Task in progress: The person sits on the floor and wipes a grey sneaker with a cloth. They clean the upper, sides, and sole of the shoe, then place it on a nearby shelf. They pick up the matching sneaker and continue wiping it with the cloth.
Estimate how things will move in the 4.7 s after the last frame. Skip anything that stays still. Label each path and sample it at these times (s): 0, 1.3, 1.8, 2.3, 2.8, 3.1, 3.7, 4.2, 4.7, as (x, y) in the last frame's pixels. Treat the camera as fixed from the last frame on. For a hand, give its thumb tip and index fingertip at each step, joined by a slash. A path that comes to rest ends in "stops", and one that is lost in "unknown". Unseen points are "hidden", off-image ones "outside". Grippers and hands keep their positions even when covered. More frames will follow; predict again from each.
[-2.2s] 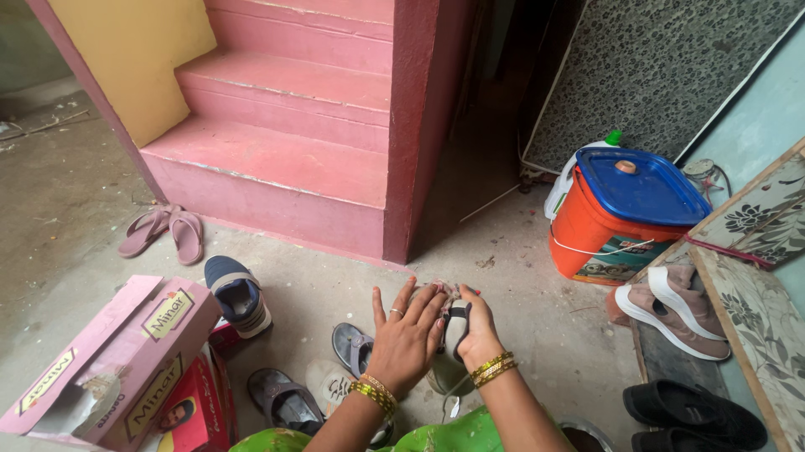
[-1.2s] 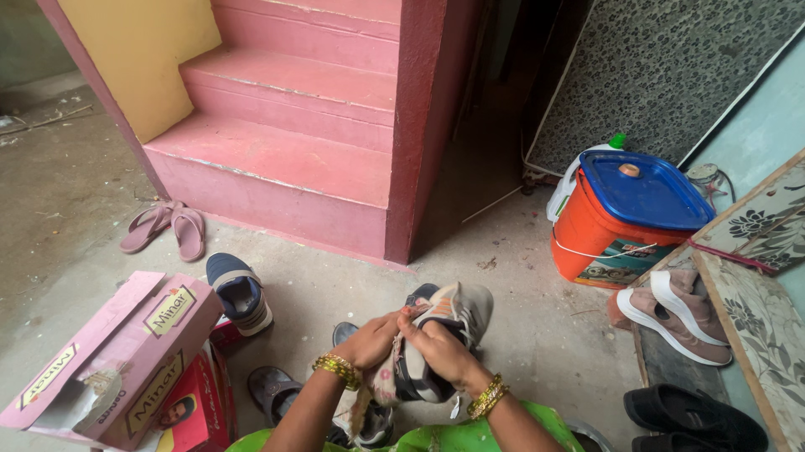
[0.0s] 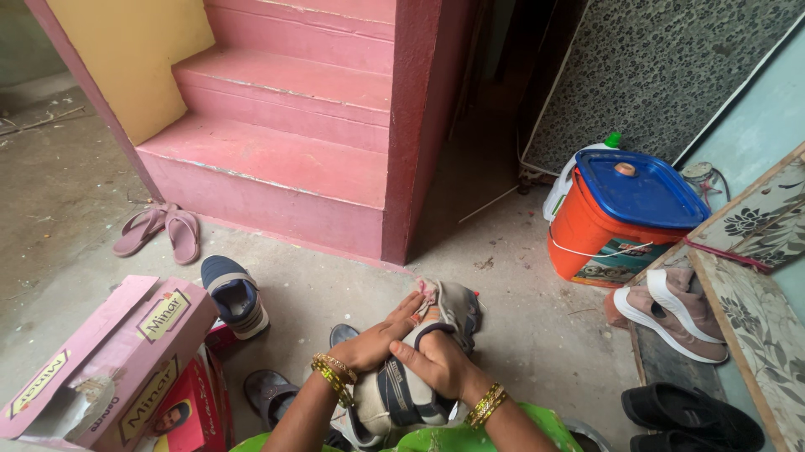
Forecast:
grey sneaker with orange stripes: (413, 358) (443, 317) (415, 309) (428, 303) (448, 299) (441, 299) (434, 297) (442, 293) (442, 301)
pinkish beige cloth: (421, 301) (413, 286) (384, 289) (396, 297) (401, 293) (406, 310) (381, 302) (419, 312) (409, 314)
left hand: (414, 320)/(422, 296) (428, 333)/(424, 314) (381, 300)/(383, 309) (384, 287)/(422, 290) (407, 303)/(419, 318) (380, 291)/(406, 312) (381, 286)/(398, 280) (406, 303)/(424, 311) (395, 285)/(429, 293)
right hand: (398, 349)/(425, 372) (466, 268)/(448, 280) (444, 281)/(421, 284) (440, 281)/(424, 285) (454, 280)/(445, 279) (453, 287)/(436, 283) (461, 289)/(442, 282) (460, 283)/(445, 278) (469, 288)/(450, 280)

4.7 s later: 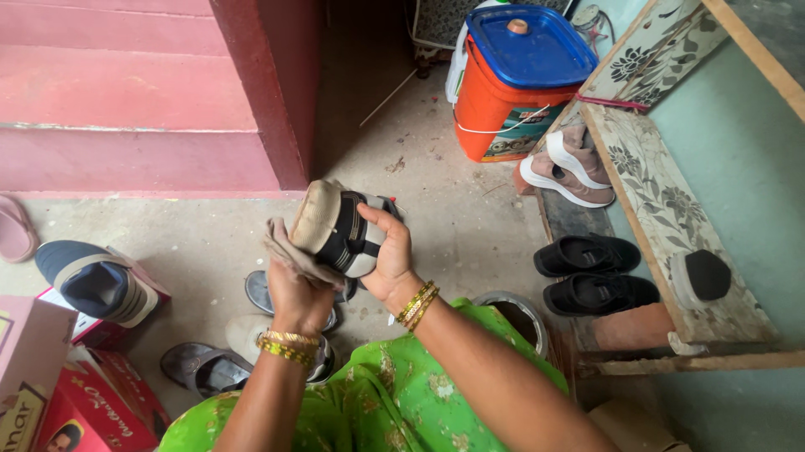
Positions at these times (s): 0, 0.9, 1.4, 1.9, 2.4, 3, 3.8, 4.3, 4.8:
grey sneaker with orange stripes: (337, 229) (337, 227) (349, 221) (344, 243) (379, 245) (380, 230) (322, 204) (282, 230) (191, 207)
pinkish beige cloth: (296, 256) (279, 243) (326, 248) (280, 247) (286, 247) (291, 252) (240, 357) (259, 351) (229, 286)
left hand: (269, 226)/(315, 226) (264, 227)/(288, 225) (296, 230)/(332, 222) (257, 226)/(293, 231) (276, 222)/(307, 243) (280, 229)/(311, 257) (269, 288)/(243, 316) (292, 315)/(257, 249) (181, 230)/(226, 210)
right hand: (365, 207)/(342, 202) (365, 209)/(344, 201) (354, 217)/(340, 216) (345, 232)/(337, 231) (329, 253)/(322, 262) (317, 272)/(332, 275) (359, 281)/(361, 284) (323, 262)/(310, 253) (319, 277)/(298, 272)

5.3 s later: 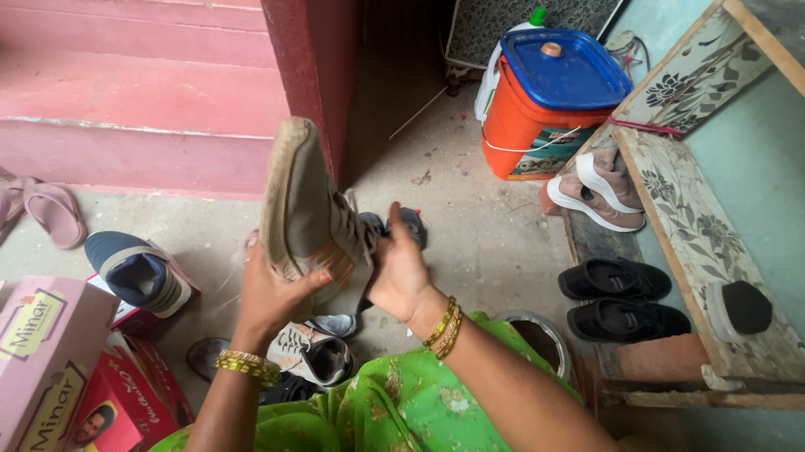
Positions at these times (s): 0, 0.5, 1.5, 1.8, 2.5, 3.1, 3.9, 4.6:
grey sneaker with orange stripes: (314, 220) (308, 227) (374, 254) (356, 258) (322, 252) (328, 250) (358, 263) (348, 259)
left hand: (336, 277)/(298, 226) (318, 282)/(308, 247) (374, 291)/(372, 280) (357, 277)/(358, 272) (318, 261)/(327, 278) (324, 269)/(324, 266) (351, 275)/(350, 279) (338, 268)/(346, 277)
right hand: (396, 204)/(329, 221) (352, 259)/(327, 259) (345, 259)/(332, 241) (342, 255)/(323, 254) (328, 273)/(310, 271) (326, 279)/(308, 275) (351, 270)/(331, 268) (350, 269)/(330, 264)

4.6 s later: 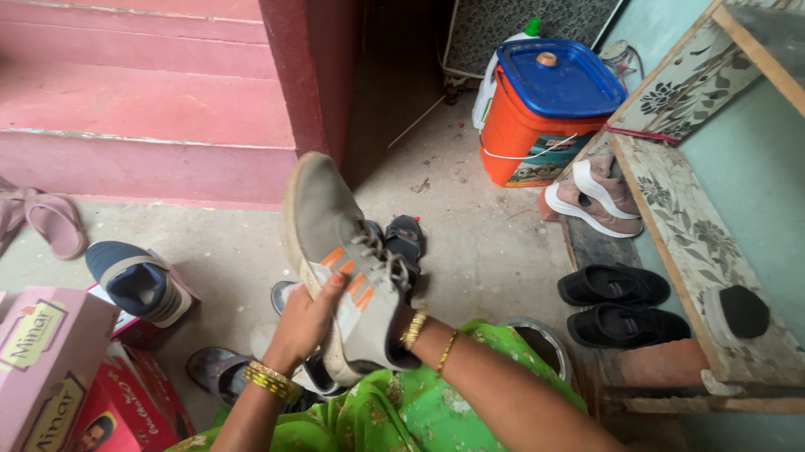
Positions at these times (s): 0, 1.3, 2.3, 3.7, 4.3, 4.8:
grey sneaker with orange stripes: (347, 266) (302, 273) (254, 249) (293, 211) (307, 199) (451, 277)
pinkish beige cloth: hidden hidden (199, 346) (265, 301) (287, 320) (282, 313)
left hand: (337, 276)/(346, 284) (297, 253)/(306, 284) (253, 240)/(249, 268) (195, 252)/(234, 251) (269, 254)/(279, 262) (265, 269)/(268, 272)
right hand: (349, 276)/(329, 271) (336, 336)/(321, 321) (331, 269)/(326, 253) (393, 221)/(359, 220) (382, 217)/(369, 214) (387, 244)/(384, 242)

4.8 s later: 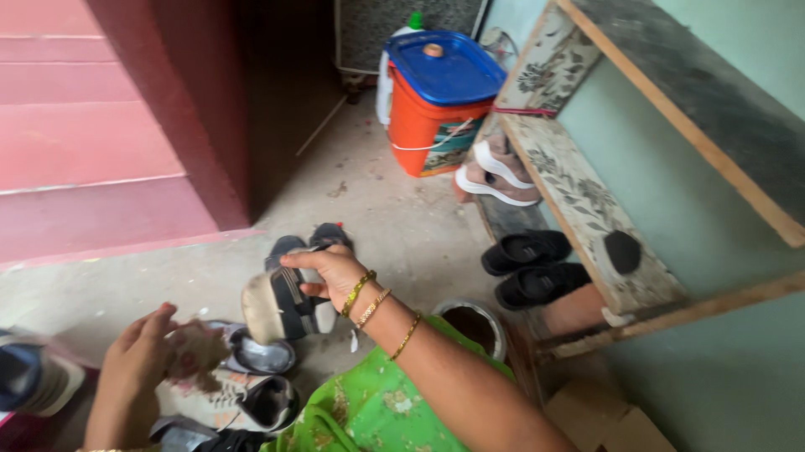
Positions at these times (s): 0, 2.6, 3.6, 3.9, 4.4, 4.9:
grey sneaker with orange stripes: (287, 304) (509, 188) (504, 214) stops
pinkish beige cloth: (196, 354) hidden (245, 281) (200, 297) (120, 343) (111, 358)
grey sneaker with orange stripes: (237, 399) (237, 399) (237, 399) (282, 317) (204, 363) (140, 351)
left hand: (164, 312)/(172, 314) (205, 326)/(214, 331) (219, 257)/(222, 260) (174, 271)/(178, 271) (87, 312)/(93, 318) (67, 325)/(75, 326)
right hand: (292, 260)/(290, 259) (488, 199)/(493, 184) (360, 293)/(364, 288) (316, 365)/(322, 359) (251, 341)/(254, 343) (262, 283)/(257, 290)

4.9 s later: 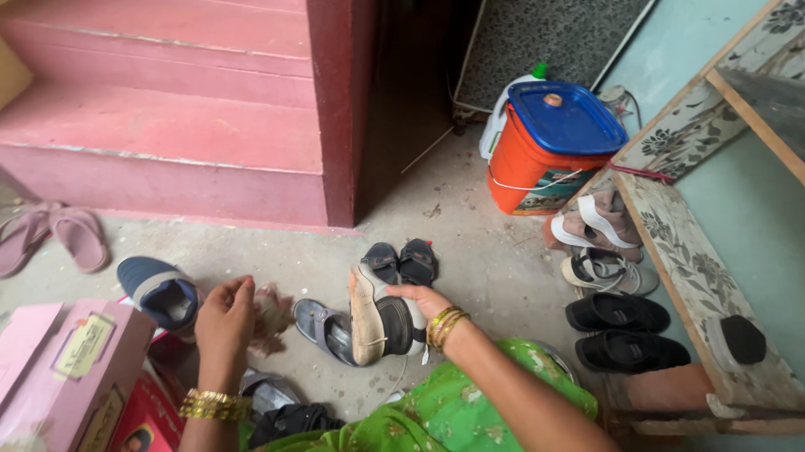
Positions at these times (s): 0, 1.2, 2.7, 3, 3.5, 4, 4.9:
pinkish beige cloth: (268, 316) (242, 331) (228, 298) (280, 307) (303, 293) (306, 294) (197, 258)
grey sneaker with orange stripes: (382, 319) (360, 280) (301, 153) (308, 181) (265, 187) (280, 180) (328, 185)
left hand: (249, 282)/(248, 284) (208, 297)/(214, 292) (192, 281)/(193, 278) (255, 264)/(270, 279) (249, 259)/(284, 253) (259, 257)/(295, 253) (289, 272)/(242, 213)
right hand: (387, 283)/(379, 288) (356, 279)/(370, 276) (333, 155)/(340, 155) (326, 185)/(326, 182) (298, 242)/(290, 230) (339, 171)/(295, 178) (362, 178)/(320, 181)

